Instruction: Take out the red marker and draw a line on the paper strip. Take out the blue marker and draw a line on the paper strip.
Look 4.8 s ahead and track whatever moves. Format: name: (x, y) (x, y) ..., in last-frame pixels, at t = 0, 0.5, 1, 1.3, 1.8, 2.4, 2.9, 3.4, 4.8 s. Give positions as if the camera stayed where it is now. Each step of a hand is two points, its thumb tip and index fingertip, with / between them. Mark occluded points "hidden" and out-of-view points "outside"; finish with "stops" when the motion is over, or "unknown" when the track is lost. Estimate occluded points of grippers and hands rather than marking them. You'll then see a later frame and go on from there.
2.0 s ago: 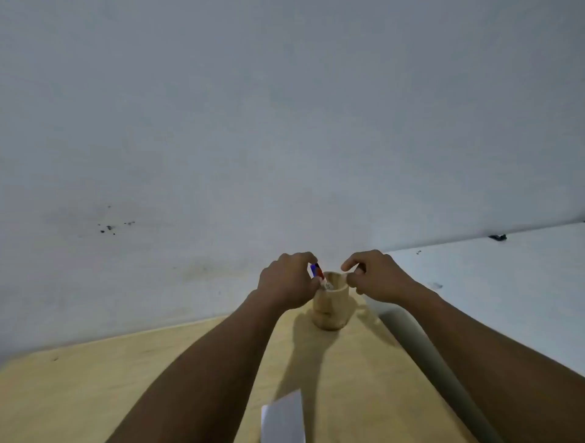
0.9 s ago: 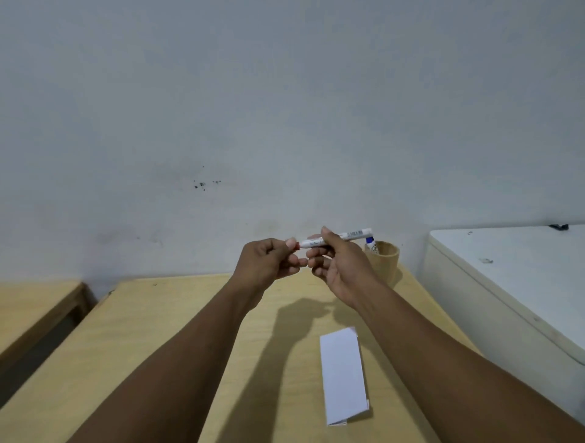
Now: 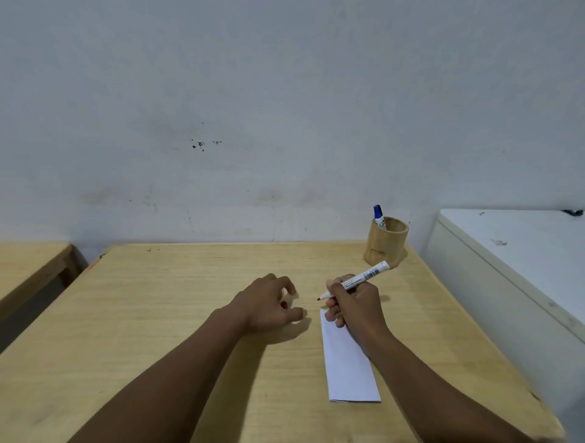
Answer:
red marker: (356, 280) (354, 282) (353, 290) (353, 291) (386, 263) (395, 221) (399, 217) (391, 215) (384, 217)
blue marker: (380, 220) (380, 220) (380, 220) (380, 220) (380, 220) (380, 220) (380, 220) (380, 220) (353, 225)
red marker cap: hidden hidden hidden hidden (283, 304) (345, 220) (365, 215) hidden (383, 212)
blue marker cap: (378, 211) (378, 211) (378, 211) (378, 211) (378, 211) (378, 211) (378, 211) hidden (278, 236)
left hand: (307, 314)/(295, 298) (333, 349)/(308, 293) (333, 350)/(311, 297) (334, 351)/(312, 298) (282, 312)/(285, 306) (343, 217)/(347, 222) (366, 211)/(361, 221) (392, 200)/(385, 207) (277, 226)/(274, 246)
right hand: (329, 284)/(330, 291) (330, 285)/(332, 292) (328, 297)/(331, 303) (328, 302)/(332, 309) (363, 265)/(358, 273) (369, 214)/(370, 222) (378, 204)/(369, 221) (421, 206)/(416, 224) (342, 217)/(337, 226)

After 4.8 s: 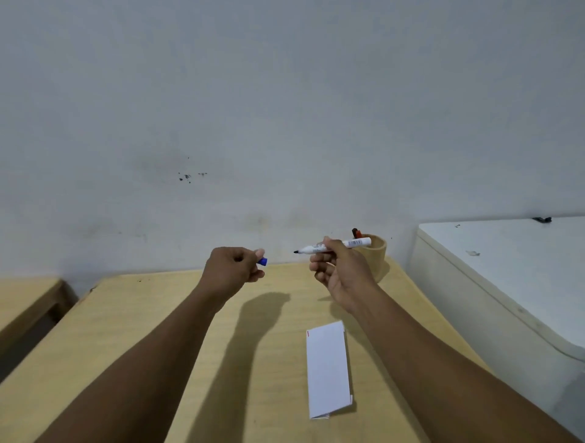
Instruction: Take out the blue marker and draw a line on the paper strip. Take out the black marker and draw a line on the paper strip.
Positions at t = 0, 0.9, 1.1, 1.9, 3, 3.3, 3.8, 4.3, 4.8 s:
blue marker: (333, 246) (342, 310) (341, 313) (367, 277) (361, 225) (364, 228) (369, 235) stops
black marker: (355, 233) (355, 233) (355, 233) (355, 233) (355, 233) (355, 233) (357, 230) (359, 221) (326, 228)
blue marker cap: (262, 261) (283, 330) (283, 329) (289, 315) (343, 220) (352, 215) (368, 226) stops
black marker cap: (355, 231) (355, 231) (355, 231) (355, 231) (355, 231) (355, 231) (357, 227) (351, 204) (297, 218)
left hand: (261, 252)/(258, 271) (317, 358)/(294, 319) (317, 359)/(293, 318) (293, 309)/(291, 309) (340, 215)/(339, 222) (353, 211)/(349, 214) (350, 230)/(357, 225) (345, 198)/(349, 197) (293, 208)/(292, 221)
right hand: (322, 240)/(317, 249) (316, 314)/(322, 323) (316, 319)/(322, 328) (346, 274)/(341, 283) (368, 208)/(355, 240) (402, 211)/(392, 236) (385, 232)/(382, 246) (358, 224)/(355, 243) (318, 214)/(304, 229)

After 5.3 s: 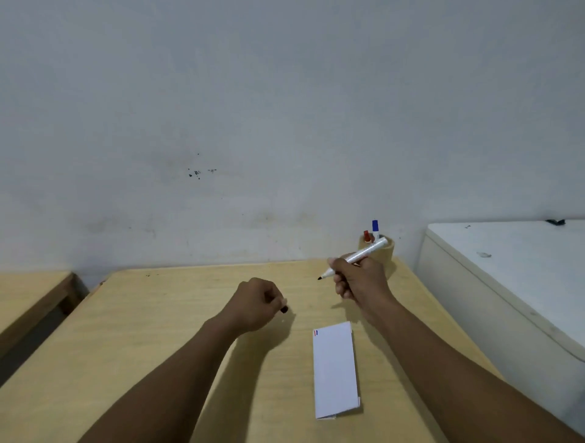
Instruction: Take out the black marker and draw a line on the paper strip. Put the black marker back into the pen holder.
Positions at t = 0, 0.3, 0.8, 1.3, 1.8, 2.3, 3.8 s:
black marker: (354, 258) (346, 300) (348, 308) (346, 310) (380, 257) (382, 222) (385, 224)
black marker cap: (284, 309) (287, 315) (292, 324) (292, 324) (306, 294) (347, 222) (383, 212)
left hand: (281, 299)/(281, 310) (295, 323)/(297, 328) (322, 354)/(302, 319) (322, 353)/(302, 318) (304, 294)/(301, 297) (341, 224)/(342, 233) (374, 213)/(378, 210)
right hand: (330, 261)/(335, 267) (334, 305)/(330, 312) (324, 318)/(331, 322) (324, 324)/(329, 329) (357, 258)/(354, 265) (360, 225)/(353, 231) (389, 215)/(391, 231)

